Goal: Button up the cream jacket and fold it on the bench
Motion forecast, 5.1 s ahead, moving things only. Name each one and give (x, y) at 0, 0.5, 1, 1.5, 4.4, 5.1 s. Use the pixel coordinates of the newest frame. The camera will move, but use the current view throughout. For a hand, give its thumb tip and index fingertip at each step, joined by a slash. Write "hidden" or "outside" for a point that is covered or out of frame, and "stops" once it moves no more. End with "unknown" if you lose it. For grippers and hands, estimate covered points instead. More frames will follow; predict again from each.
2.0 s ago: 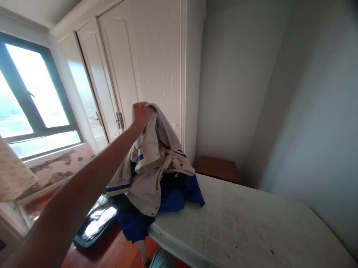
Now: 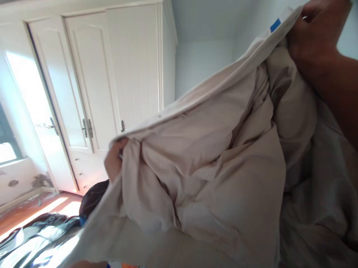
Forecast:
cream varsity jacket with blue trim: hidden hidden (234, 188) (208, 202) (208, 228) (203, 213)
black jacket with white stripes: (94, 198) (94, 198) (117, 192) (119, 188) stops
blue garment: hidden (147, 216) (148, 210) (146, 206) (130, 207) (130, 207)

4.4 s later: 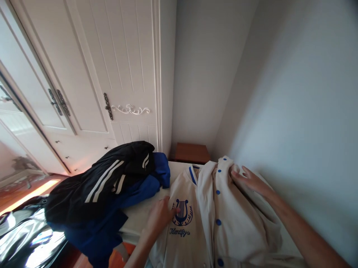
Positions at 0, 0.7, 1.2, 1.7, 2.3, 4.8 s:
cream varsity jacket with blue trim: (215, 220) (212, 207) (208, 212) (206, 205) (207, 212) (213, 214)
right hand: (233, 175)/(235, 170) (265, 175)/(267, 180) (256, 219)/(251, 197) (299, 150)/(299, 151) (243, 207)/(232, 195) (226, 157)/(223, 158)

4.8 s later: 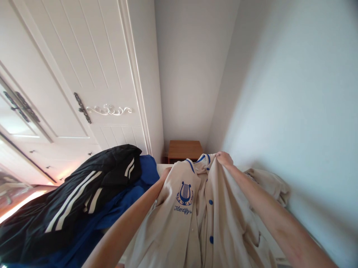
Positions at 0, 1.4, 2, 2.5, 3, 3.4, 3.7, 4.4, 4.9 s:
cream varsity jacket with blue trim: (204, 220) (196, 239) (203, 236) (199, 239) (187, 226) (189, 220) (189, 212) (192, 200) (191, 206)
left hand: (177, 169)/(177, 171) (154, 202)/(159, 209) (161, 214)/(163, 229) (140, 184)/(134, 196) (115, 140)/(114, 139) (153, 164)/(154, 158) (171, 171)/(167, 163) (170, 150)/(169, 152) (187, 172)/(182, 167)
right hand: (217, 155)/(214, 156) (189, 163)/(191, 162) (203, 148)/(204, 147) (207, 155)/(209, 155) (190, 162)/(188, 159) (198, 164)/(195, 159) (198, 174)/(198, 168) (202, 156)/(204, 156) (194, 173)/(194, 166)

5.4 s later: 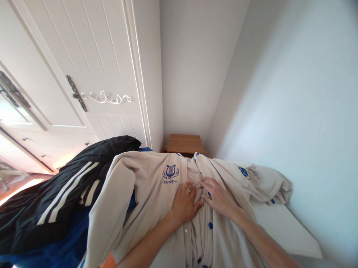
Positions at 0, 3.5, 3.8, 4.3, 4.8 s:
cream varsity jacket with blue trim: (190, 208) (189, 215) (188, 219) (189, 220) (190, 237)
left hand: (203, 202)/(196, 187) outside outside outside outside
right hand: (204, 194)/(199, 184) (199, 231)/(193, 224) outside outside outside

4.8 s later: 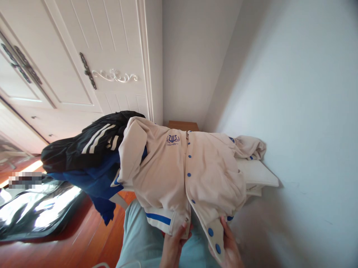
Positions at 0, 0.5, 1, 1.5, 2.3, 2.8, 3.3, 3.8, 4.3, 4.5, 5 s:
left hand: (185, 222)/(181, 214) (194, 230)/(188, 222) (194, 230)/(189, 234) (192, 238)/(196, 239) (193, 240)/(194, 255) (196, 242)/(201, 246) (197, 238)/(202, 250) (195, 237)/(201, 247) (196, 229)/(195, 242) (196, 225)/(195, 239) (197, 215)/(195, 231)
right hand: (219, 216)/(212, 222) (240, 214)/(233, 197) (217, 217)/(214, 210) (202, 234)/(201, 226) (204, 230)/(200, 228) (203, 230)/(189, 224) (207, 226)/(192, 222) (203, 227)/(187, 222) (198, 221)/(194, 216) (199, 219)/(196, 207) (200, 211)/(197, 211)

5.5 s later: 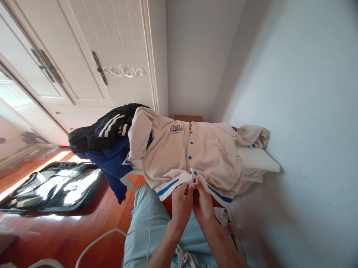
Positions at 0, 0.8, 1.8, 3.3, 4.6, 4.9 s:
left hand: (192, 184)/(191, 196) (189, 185)/(190, 194) (190, 198)/(188, 200) (197, 202)/(193, 198) (181, 193)/(185, 191) (190, 201)/(184, 188)
right hand: (197, 178)/(193, 181) (197, 183)/(190, 184) (194, 192)/(190, 188) (199, 197)/(189, 199) (200, 207)/(194, 235) (203, 196)/(193, 189)

